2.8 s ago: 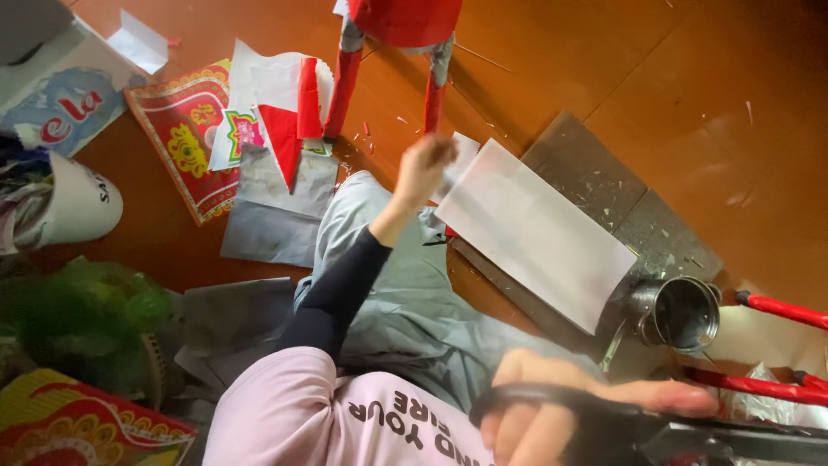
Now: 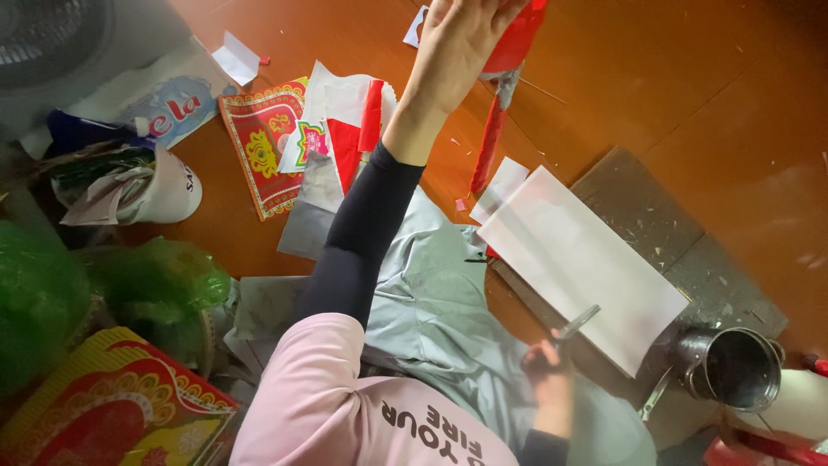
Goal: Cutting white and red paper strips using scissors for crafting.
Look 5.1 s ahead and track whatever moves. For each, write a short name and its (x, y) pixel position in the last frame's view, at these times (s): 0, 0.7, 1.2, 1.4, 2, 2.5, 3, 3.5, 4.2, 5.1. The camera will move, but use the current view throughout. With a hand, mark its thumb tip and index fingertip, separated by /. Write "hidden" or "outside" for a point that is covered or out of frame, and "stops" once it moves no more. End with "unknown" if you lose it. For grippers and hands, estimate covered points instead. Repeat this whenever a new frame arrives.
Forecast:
black-handled scissors: (564, 334) (551, 343) (493, 314) (498, 306) (507, 290) (515, 279) (525, 264) (532, 248) (535, 237) (549, 240)
large white paper sheet: (582, 268) (581, 260) (597, 269) (601, 272) (600, 278) (600, 280) (599, 282) (596, 279) (595, 280) (604, 297)
right hand: (545, 345)/(554, 332) (533, 352)/(547, 337) (500, 327)/(476, 321) (504, 313)/(480, 309) (506, 292)/(488, 294) (511, 278)/(497, 281) (522, 263)/(506, 269) (529, 243)/(514, 247) (534, 226)/(520, 229) (541, 238)/(537, 248)

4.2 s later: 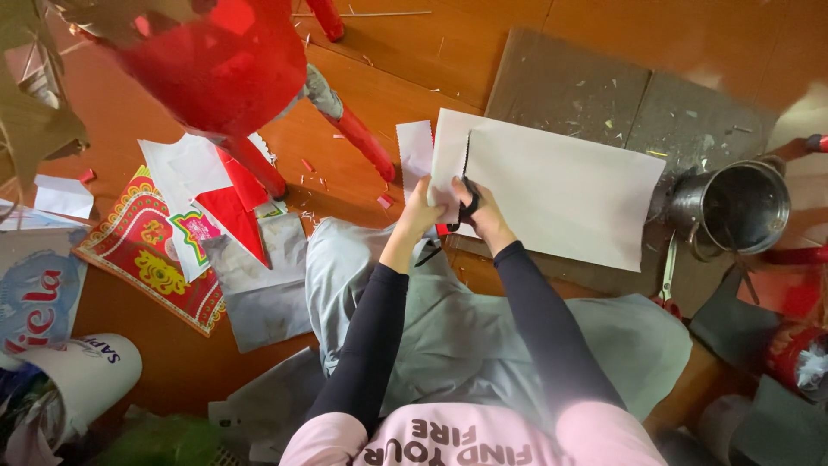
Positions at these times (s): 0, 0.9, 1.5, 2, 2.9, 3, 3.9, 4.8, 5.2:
black-handled scissors: (464, 184) (479, 181) (540, 233) (541, 232) (538, 238) (537, 238) (535, 235) (529, 234) (526, 234)
large white paper sheet: (546, 190) (564, 203) (564, 203) (564, 203) (564, 203) (564, 203) (565, 201) (558, 200) (556, 199)
left hand: (445, 207)/(437, 173) (439, 205)/(430, 174) (436, 195)/(415, 178) (432, 196)/(414, 176) (438, 193)/(434, 185) (443, 193)/(440, 185) (459, 211)/(455, 207) (476, 215)/(465, 202) (482, 215)/(472, 210)
right hand: (456, 178)/(448, 183) (469, 185)/(472, 195) (535, 241)/(528, 233) (535, 234)/(533, 241) (531, 239)/(527, 242) (527, 241)/(524, 245) (523, 241)/(525, 241) (517, 238)/(521, 243) (514, 238)/(514, 240)

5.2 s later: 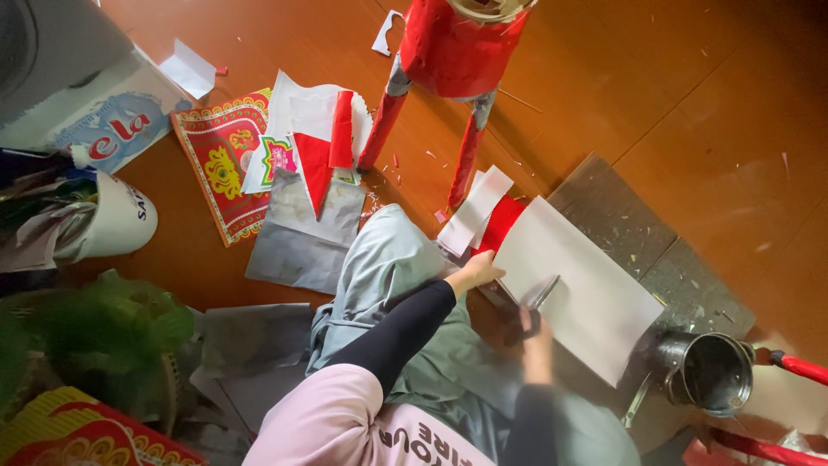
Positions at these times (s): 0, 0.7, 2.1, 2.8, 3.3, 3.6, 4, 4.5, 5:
black-handled scissors: (534, 307) (532, 308) (530, 304) (520, 311) (506, 320) (508, 319) (509, 319) (508, 317) (502, 339)
large white paper sheet: (577, 289) (577, 289) (578, 286) (579, 279) (584, 271) (583, 272) stops
left hand: (506, 273)/(497, 266) (500, 276)/(499, 257) (502, 273)/(497, 253) (500, 270)/(500, 245) (507, 266)/(507, 240) (507, 265)/(509, 236) (505, 264)/(507, 237) (515, 251)/(510, 241) (513, 245)/(507, 234)
right hand: (524, 305)/(520, 308) (524, 308)/(522, 306) (523, 304)/(519, 300) (516, 320)/(509, 326) (504, 330)/(497, 330) (504, 327)/(498, 328) (507, 327)/(499, 330) (507, 326)/(499, 326) (517, 332)/(501, 341)

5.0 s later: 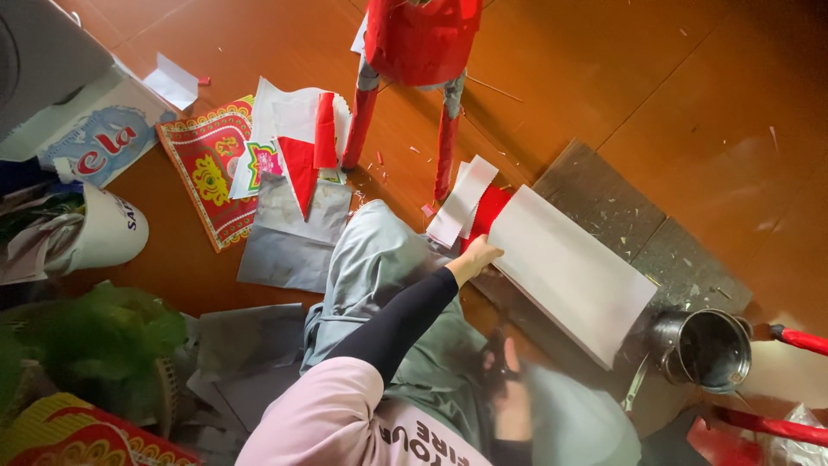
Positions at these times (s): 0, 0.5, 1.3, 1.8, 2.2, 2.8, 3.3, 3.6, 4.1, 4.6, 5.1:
black-handled scissors: (498, 349) (502, 343) (508, 337) (497, 335) (491, 325) (499, 297) (496, 304) (503, 290) (511, 281) (513, 268) (523, 253)
large white paper sheet: (571, 273) (582, 271) (570, 259) (565, 257) (563, 256) (567, 268) (561, 273) (561, 277) stops
left hand: (504, 252)/(498, 241) (528, 233)/(529, 220) (498, 252)/(497, 232) (495, 255)/(490, 241) (492, 262)/(491, 241) (497, 263)/(501, 242) (495, 259)/(493, 228) (497, 263)/(497, 231) (494, 264)/(500, 229) stops
right hand: (512, 341)/(497, 352) (522, 335)/(499, 328) (523, 334)/(509, 335) (497, 342)/(490, 345) (501, 331)/(484, 323) (494, 296)/(484, 300) (488, 306)/(482, 314) (500, 290)/(490, 288) (504, 283)/(494, 282) (508, 268)/(497, 272) (515, 253)/(509, 253)

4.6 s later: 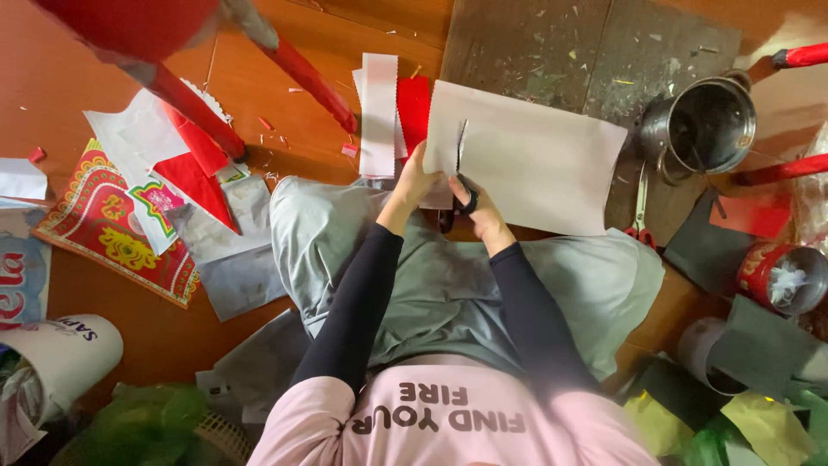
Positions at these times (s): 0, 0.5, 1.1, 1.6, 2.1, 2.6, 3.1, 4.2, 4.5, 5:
black-handled scissors: (458, 175) (460, 152) (457, 132) (504, 194) (515, 195) (514, 191) (513, 190) (503, 196) stops
large white paper sheet: (523, 158) (523, 153) (530, 154) (540, 179) (540, 179) (540, 179) (543, 180) (520, 154) stops
white paper strip: hidden hidden (439, 142) (412, 117) (405, 129) stops
left hand: (444, 175)/(432, 138) (437, 172)/(430, 133) (436, 169)/(422, 134) (405, 152)/(386, 117) (453, 183)/(449, 173) (449, 188)/(448, 182) (465, 203)/(460, 203) (454, 199)/(444, 188) stops
right hand: (451, 179)/(445, 186) (450, 158)/(447, 160) (444, 137)/(450, 146) (488, 202)/(493, 207) (495, 203)/(512, 200) (494, 200)/(517, 189) (493, 203)/(513, 193) (482, 208)/(501, 201) stops

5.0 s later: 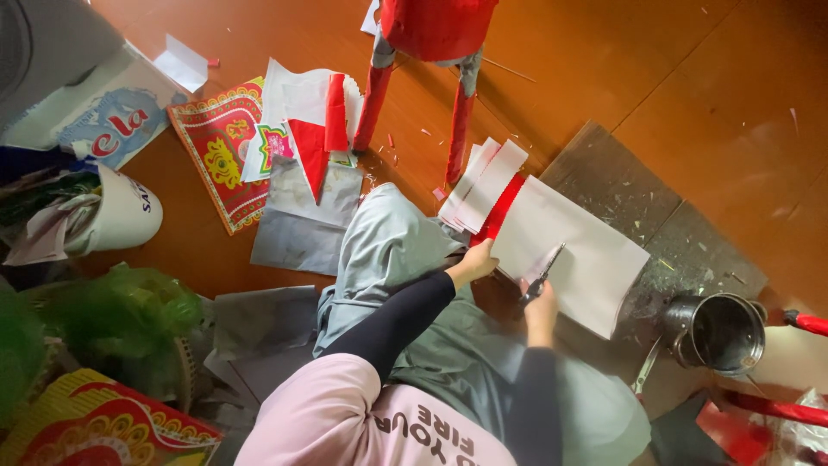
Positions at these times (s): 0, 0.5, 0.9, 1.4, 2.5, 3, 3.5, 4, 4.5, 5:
black-handled scissors: (541, 277) (540, 276) (542, 276) (542, 275) (523, 282) (517, 310) (511, 284) (512, 286) (509, 279) (506, 267)
large white paper sheet: (568, 255) (568, 255) (569, 253) (569, 252) (572, 253) (572, 248) (573, 249) (566, 257) (567, 260) (553, 267)
left hand: (499, 259)/(494, 245) (499, 259)/(493, 242) (500, 259)/(495, 241) (500, 258)/(495, 240) (509, 259)/(502, 242) (501, 251)/(500, 222) (504, 249)/(509, 222) (505, 243)/(500, 216) (504, 244)/(500, 212) (493, 249)/(494, 218)
right hand: (521, 278)/(535, 283) (520, 277)/(535, 283) (521, 277)/(535, 283) (522, 277)/(539, 279) (523, 296)/(524, 279) (531, 321)/(513, 302) (514, 292)/(506, 276) (509, 290)/(508, 277) (500, 280)/(508, 268) (500, 271)/(501, 260)

